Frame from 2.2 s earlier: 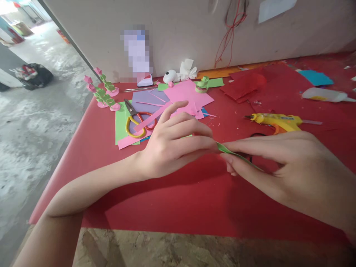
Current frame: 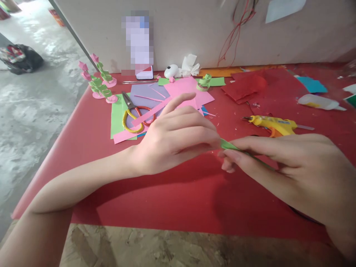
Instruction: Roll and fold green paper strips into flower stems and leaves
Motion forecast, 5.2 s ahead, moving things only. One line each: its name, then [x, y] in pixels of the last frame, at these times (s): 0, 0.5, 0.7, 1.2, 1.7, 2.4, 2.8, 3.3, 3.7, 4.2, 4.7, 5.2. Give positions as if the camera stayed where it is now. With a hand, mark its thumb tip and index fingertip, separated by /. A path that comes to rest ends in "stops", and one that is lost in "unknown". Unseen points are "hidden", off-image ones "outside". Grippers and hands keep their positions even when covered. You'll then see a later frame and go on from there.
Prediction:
folded green paper strip: [229, 146] [238, 154] [234, 154] [221, 147] [222, 148] [231, 153] [223, 150] [211, 146] [225, 144] [225, 151] [226, 156] [218, 160]
left hand: [213, 140]/[212, 146] [214, 141]/[214, 149] [208, 140]/[210, 145] [210, 145]/[212, 140] [215, 150]/[227, 135] [210, 141]/[210, 146] [205, 134]/[209, 140] [207, 142]/[206, 138] [222, 145]/[223, 147] [227, 157]/[220, 159] [225, 161]/[219, 167] [223, 151]/[220, 155]
right hand: [231, 149]/[226, 158] [232, 148]/[231, 163] [228, 148]/[229, 166] [229, 151]/[226, 166] [232, 147]/[228, 166] [222, 151]/[217, 158] unknown

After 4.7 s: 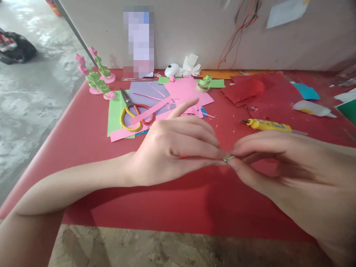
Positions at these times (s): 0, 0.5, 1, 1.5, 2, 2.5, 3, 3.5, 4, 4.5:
folded green paper strip: [228, 159] [219, 163] [220, 158] [223, 151] [226, 147] [230, 151] [228, 169] [219, 160] [215, 161] [225, 151]
left hand: [227, 165]/[220, 169] [224, 153]/[221, 158] [227, 152]/[226, 148] [226, 150]/[224, 152] [226, 145]/[227, 146] [228, 156]/[229, 160] [225, 168]/[228, 168] [231, 155]/[233, 166] [226, 158]/[230, 164] [222, 156]/[221, 162]
right hand: [231, 154]/[236, 157] [230, 157]/[230, 157] [227, 148]/[227, 153] [228, 145]/[234, 148] [228, 144]/[228, 151] [228, 152]/[235, 150] [230, 151]/[229, 149] [232, 153]/[239, 159] [235, 151]/[236, 164] [229, 150]/[227, 154]

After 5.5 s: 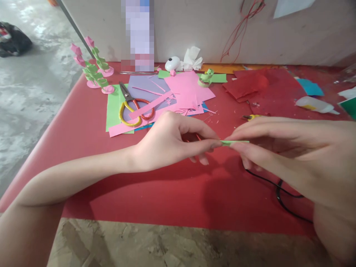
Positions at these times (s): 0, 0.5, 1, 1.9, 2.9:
folded green paper strip: [226, 142] [221, 132] [225, 140] [213, 147] [219, 139]
left hand: [220, 146]/[219, 152] [224, 138]/[225, 139] [222, 143]/[222, 149] [223, 152]/[220, 157] [223, 143]/[217, 150]

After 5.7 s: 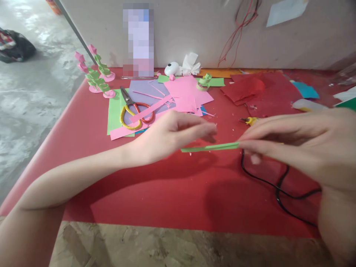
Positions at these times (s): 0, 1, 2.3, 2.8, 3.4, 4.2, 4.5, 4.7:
folded green paper strip: hidden [226, 140] [227, 147] [228, 150] [225, 149] [224, 150] [222, 150] [199, 153]
left hand: [214, 128]/[217, 137] [216, 144]/[222, 148] [227, 153]/[227, 150] [225, 155]/[221, 155] [219, 149]/[217, 151] [220, 154]/[215, 154] [215, 149]/[212, 154] [216, 150]/[212, 154]

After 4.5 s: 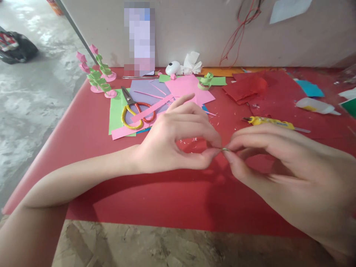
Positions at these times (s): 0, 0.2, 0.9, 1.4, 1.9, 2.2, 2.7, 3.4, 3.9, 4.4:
folded green paper strip: [224, 150] [201, 153] [224, 152] [221, 152] [224, 149] [208, 150] [208, 145] [224, 155] [227, 158] [226, 154]
left hand: [218, 149]/[214, 154] [218, 150]/[215, 154] [224, 153]/[216, 157] [219, 151]/[213, 153] [217, 149]/[215, 151] [223, 154]/[219, 155] [219, 146]/[218, 150] [228, 140]/[224, 148] [226, 145]/[227, 146] [222, 149]/[213, 157]
right hand: [228, 146]/[229, 149] [227, 145]/[229, 149] [229, 151]/[232, 154] [229, 151]/[229, 152] [230, 152]/[229, 151] [236, 150]/[231, 149] [233, 148]/[229, 146] [226, 146]/[223, 149] [227, 147]/[226, 154] [221, 144]/[223, 145]

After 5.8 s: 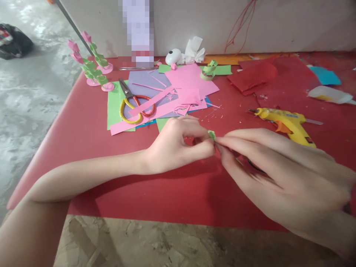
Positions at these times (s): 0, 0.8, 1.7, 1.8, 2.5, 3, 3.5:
folded green paper strip: [212, 136] [216, 140] [226, 143] [230, 147] [230, 151] [229, 155] [230, 159]
left hand: [208, 139]/[200, 158] [213, 142]/[199, 160] [221, 142]/[202, 157] [221, 142]/[205, 157] [222, 148]/[212, 162] [223, 151]/[215, 165] [222, 154]/[216, 166]
right hand: [227, 145]/[220, 141] [228, 145]/[221, 146] [227, 137]/[226, 141] [224, 140]/[226, 141] [222, 143]/[221, 144] [220, 148]/[221, 151] [225, 150]/[227, 153]

